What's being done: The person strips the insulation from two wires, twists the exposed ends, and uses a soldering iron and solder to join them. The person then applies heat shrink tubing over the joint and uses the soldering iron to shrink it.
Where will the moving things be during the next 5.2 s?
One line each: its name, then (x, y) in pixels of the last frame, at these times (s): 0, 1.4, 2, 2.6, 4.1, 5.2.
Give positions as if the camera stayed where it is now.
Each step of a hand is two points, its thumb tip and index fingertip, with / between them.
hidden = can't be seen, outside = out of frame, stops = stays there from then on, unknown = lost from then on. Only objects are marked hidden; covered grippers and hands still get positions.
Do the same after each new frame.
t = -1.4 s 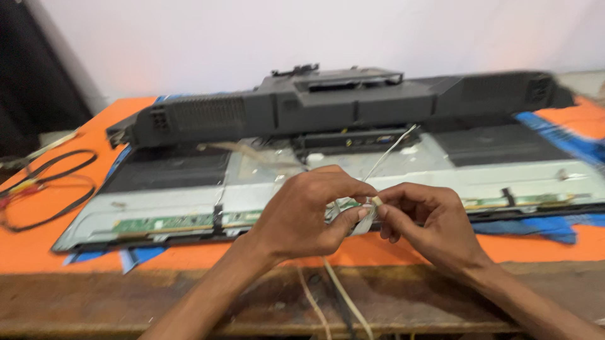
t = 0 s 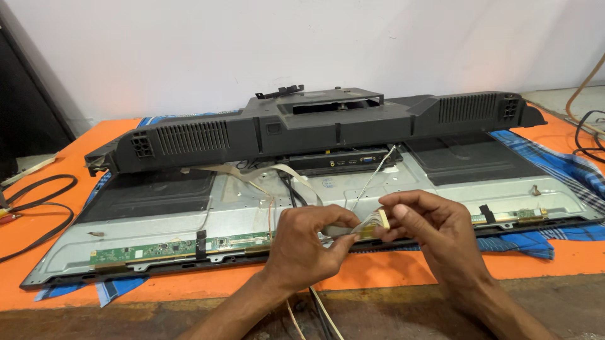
grey wire bundle with white connector: (369, 223) (371, 222) (377, 216) (369, 224) (367, 231) (363, 236)
left hand: (352, 236)/(355, 227) (357, 223)/(373, 213) (366, 220)/(373, 217) (364, 226)/(368, 224) (361, 224)/(363, 225) (357, 229)/(362, 227)
right hand: (397, 209)/(382, 203) (407, 230)/(406, 241) (388, 220)/(401, 207) (379, 226)/(377, 211) (375, 234)/(371, 214) (380, 229)/(380, 219)

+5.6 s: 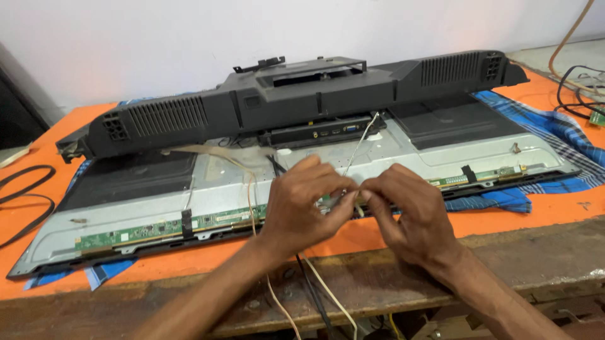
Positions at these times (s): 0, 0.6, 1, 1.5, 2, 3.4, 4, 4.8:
right hand: (363, 192)/(362, 191) (373, 193)/(368, 183) (366, 190)/(369, 189) (374, 197)/(370, 187) (371, 192)/(369, 208) (374, 197)/(373, 188) (374, 189)/(377, 216) (366, 199)/(369, 195)

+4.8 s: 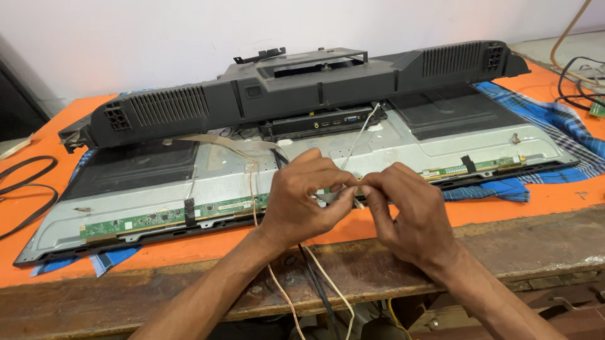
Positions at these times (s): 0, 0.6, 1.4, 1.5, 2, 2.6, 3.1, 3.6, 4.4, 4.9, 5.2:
grey wire bundle with white connector: (350, 194) (347, 191) (345, 195) (348, 193) (343, 190) (341, 196) stops
round tin of soldering flux: hidden hidden (604, 194) outside (414, 176) (373, 182) (369, 185) (368, 186) (369, 185) (383, 181) (509, 219)
left hand: (351, 190)/(354, 185) (346, 183)/(347, 183) (349, 190)/(348, 187) (353, 189)/(355, 185) (348, 185)/(346, 185) (344, 188)/(342, 189) stops
right hand: (364, 188)/(367, 185) (366, 191)/(368, 177) (570, 197)/outside (592, 206)/outside (411, 199)/(440, 148) (376, 205)/(407, 140) (371, 207)/(404, 142) (371, 209)/(401, 149) (372, 209)/(406, 149) (381, 206)/(420, 149) (496, 230)/(544, 193)

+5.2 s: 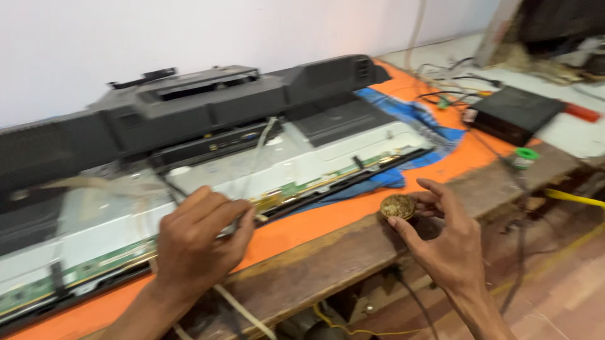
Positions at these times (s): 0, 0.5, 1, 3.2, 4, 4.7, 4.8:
grey wire bundle with white connector: (244, 221) (238, 222) (238, 222) (265, 229) stops
yellow soldering iron: (560, 195) (564, 191) (559, 193) hidden (484, 203) stops
left hand: (250, 210)/(246, 211) (244, 214)/(241, 211) (244, 213)/(243, 209) (265, 228)/(260, 222) stops
right hand: (392, 219)/(419, 179) (560, 189)/(556, 193) (579, 188)/(573, 192) unknown

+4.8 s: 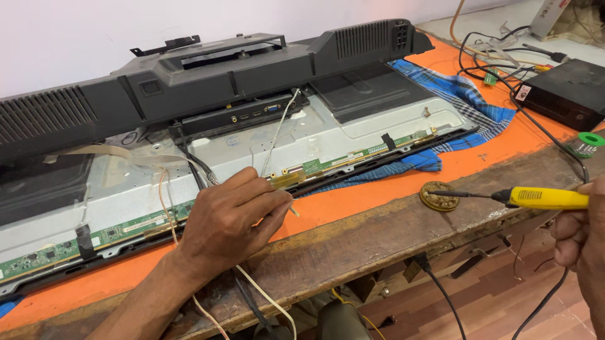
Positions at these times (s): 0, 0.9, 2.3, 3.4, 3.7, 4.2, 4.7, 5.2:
grey wire bundle with white connector: (288, 208) (288, 209) (291, 205) (287, 210) (287, 210) (283, 205) (271, 196) (267, 192)
round tin of soldering flux: (440, 196) (440, 196) (434, 189) (368, 191) stops
yellow soldering iron: (529, 197) (542, 200) (521, 189) (439, 194) (439, 194) (451, 167) (432, 159) (415, 168)
left hand: (286, 207)/(283, 200) (287, 206)/(284, 200) (287, 201)/(285, 197) (286, 207)/(283, 202) (286, 207)/(282, 204) (282, 201)/(281, 195) (275, 189)/(274, 187) (274, 186)/(272, 186)
right hand: (599, 191)/(571, 201) (590, 207)/(571, 227) (563, 191)/(541, 204) (488, 166)/(485, 175) (486, 165)/(485, 176) (526, 138)/(492, 166) (478, 129)/(454, 156) (475, 147)/(445, 166)

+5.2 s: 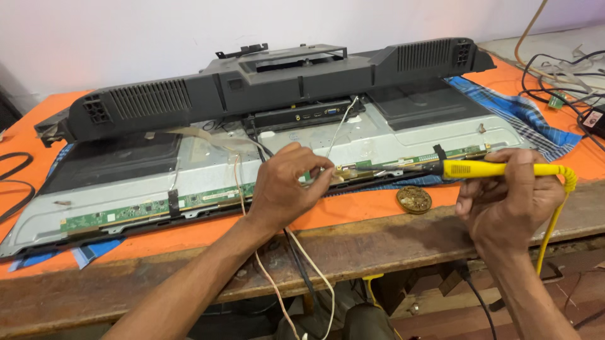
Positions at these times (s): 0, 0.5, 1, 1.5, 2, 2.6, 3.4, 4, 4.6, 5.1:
grey wire bundle with white connector: (323, 176) (324, 186) (327, 203) (331, 220) (330, 219) (334, 220) stops
yellow soldering iron: (463, 169) (472, 184) (475, 192) (463, 191) (455, 192) (451, 190) stops
left hand: (330, 171)/(328, 171) (335, 180)/(332, 180) (337, 201)/(337, 198) (337, 219)/(336, 214) (339, 220)/(335, 215) (339, 219)/(336, 214) stops
right hand: (525, 153)/(494, 170) (514, 163)/(502, 176) (519, 174)/(493, 187) (509, 164)/(483, 183) (495, 161)/(473, 182) (488, 160)/(468, 181) stops

